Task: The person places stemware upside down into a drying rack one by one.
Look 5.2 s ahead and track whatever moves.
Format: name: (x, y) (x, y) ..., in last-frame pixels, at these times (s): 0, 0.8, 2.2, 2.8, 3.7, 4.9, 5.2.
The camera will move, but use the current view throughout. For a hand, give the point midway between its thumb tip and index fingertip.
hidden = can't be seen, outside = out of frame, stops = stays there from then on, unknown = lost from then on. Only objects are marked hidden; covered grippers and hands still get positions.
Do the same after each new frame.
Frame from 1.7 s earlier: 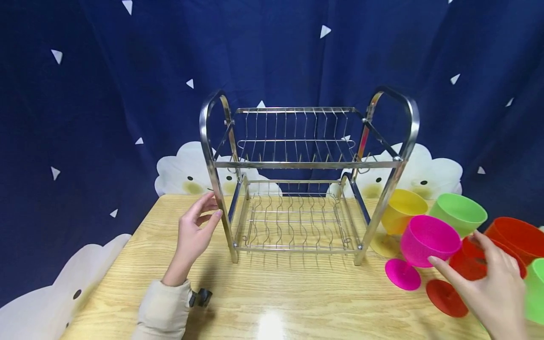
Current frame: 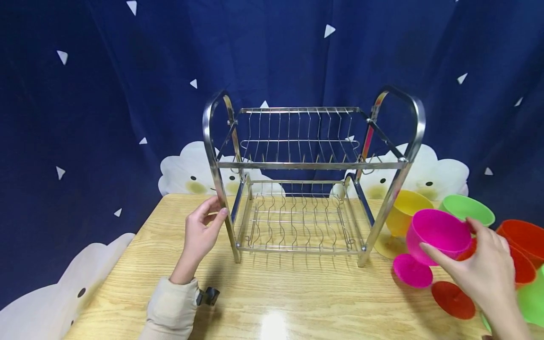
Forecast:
pink plastic goblet: (435, 241) (429, 247) (365, 252) (341, 255) (322, 263) (303, 230) (308, 231)
left hand: (227, 204) (227, 203) (241, 218) (306, 238) (321, 257) (277, 226) (288, 229)
right hand: (448, 232) (441, 237) (374, 242) (348, 248) (338, 255) (365, 244) (342, 246)

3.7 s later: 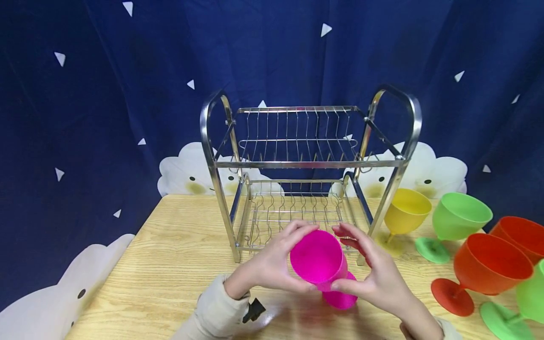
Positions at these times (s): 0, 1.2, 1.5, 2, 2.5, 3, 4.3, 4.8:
pink plastic goblet: (320, 262) (301, 228) (307, 229) (316, 238) (321, 239) (324, 241) (333, 228) (317, 196)
left hand: (320, 255) (276, 225) (287, 228) (293, 241) (296, 244) (274, 235) (226, 200) (225, 201)
right hand: (336, 253) (364, 242) (340, 244) (341, 234) (339, 233) (342, 233) (356, 215) (339, 177)

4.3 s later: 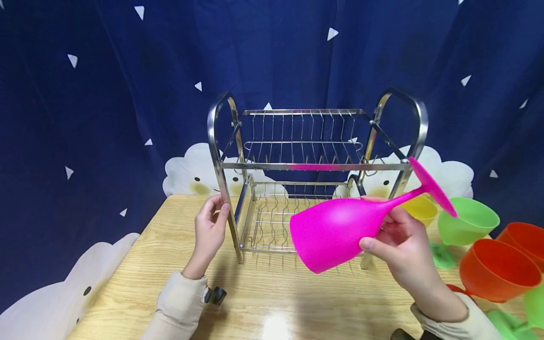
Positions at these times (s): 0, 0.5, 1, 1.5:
pink plastic goblet: (338, 230) (323, 198) (299, 158) (275, 119)
right hand: (361, 218) (345, 179) (315, 133) (277, 90)

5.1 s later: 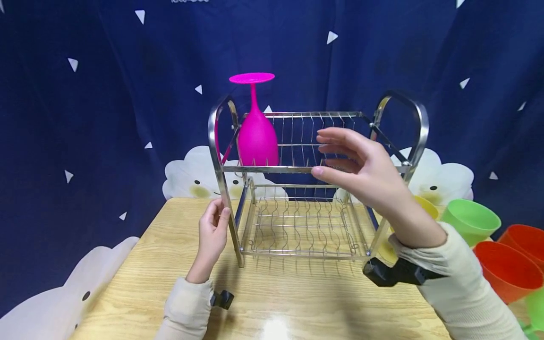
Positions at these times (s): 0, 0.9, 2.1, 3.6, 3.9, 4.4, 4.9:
yellow plastic goblet: (425, 210) (425, 210) (425, 210) (421, 222) (424, 224) (428, 232) (413, 240)
right hand: (318, 151) (394, 198) (425, 212) (426, 217) (429, 220) (432, 224) (417, 232)

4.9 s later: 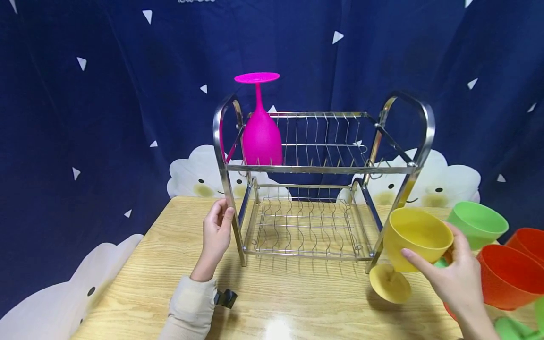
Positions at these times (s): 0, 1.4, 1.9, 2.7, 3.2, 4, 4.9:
yellow plastic goblet: (415, 242) (342, 255) (325, 256) (315, 257) (312, 251) (300, 227) (324, 234)
left hand: (236, 205) (250, 223) (296, 234) (317, 247) (298, 238) (270, 218) (295, 228)
right hand: (421, 235) (342, 249) (324, 256) (313, 259) (347, 244) (362, 238) (342, 230)

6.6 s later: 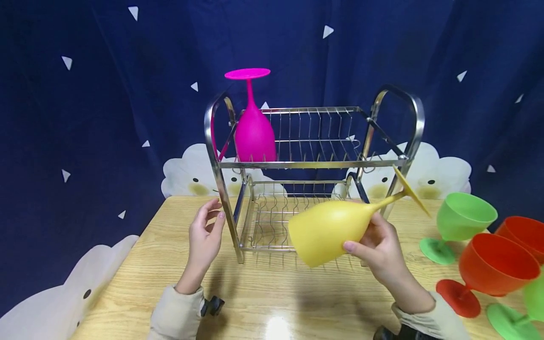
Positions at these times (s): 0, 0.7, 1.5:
yellow plastic goblet: (332, 230) (339, 195) (333, 130)
right hand: (347, 223) (353, 184) (346, 117)

